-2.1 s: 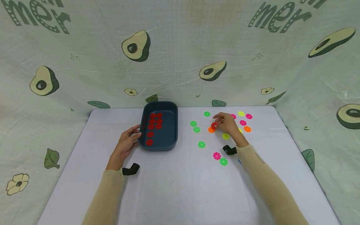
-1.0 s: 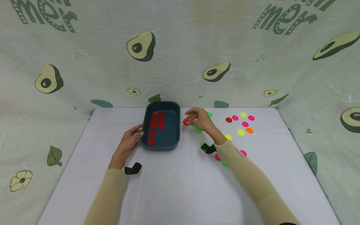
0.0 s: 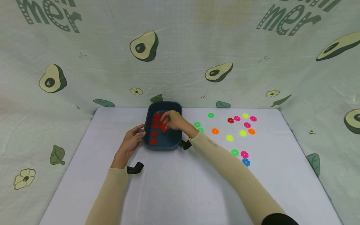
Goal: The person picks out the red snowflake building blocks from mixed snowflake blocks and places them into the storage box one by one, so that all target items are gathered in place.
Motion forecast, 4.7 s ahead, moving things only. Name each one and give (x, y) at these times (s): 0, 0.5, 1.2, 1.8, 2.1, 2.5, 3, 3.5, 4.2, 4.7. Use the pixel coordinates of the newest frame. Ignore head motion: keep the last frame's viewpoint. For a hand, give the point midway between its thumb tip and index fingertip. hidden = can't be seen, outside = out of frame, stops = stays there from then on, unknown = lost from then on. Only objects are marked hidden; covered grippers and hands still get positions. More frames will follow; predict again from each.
right hand: (164, 126) (162, 130) (162, 129) (163, 129) (164, 129) (168, 124) (203, 114) (229, 118) (234, 120) (233, 121)

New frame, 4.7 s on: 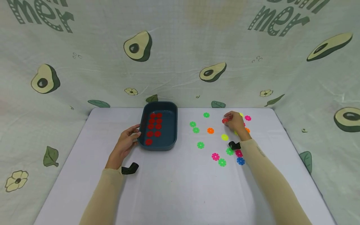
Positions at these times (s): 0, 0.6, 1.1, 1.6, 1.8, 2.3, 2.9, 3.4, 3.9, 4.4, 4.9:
red snowflake block: (225, 121) (211, 121) (188, 124) (171, 129) (166, 131) (157, 135) (157, 139) (158, 141) stops
right hand: (228, 120) (213, 119) (190, 122) (171, 127) (165, 129) (157, 133) (155, 136) (155, 139) (155, 139) (165, 132) (192, 129)

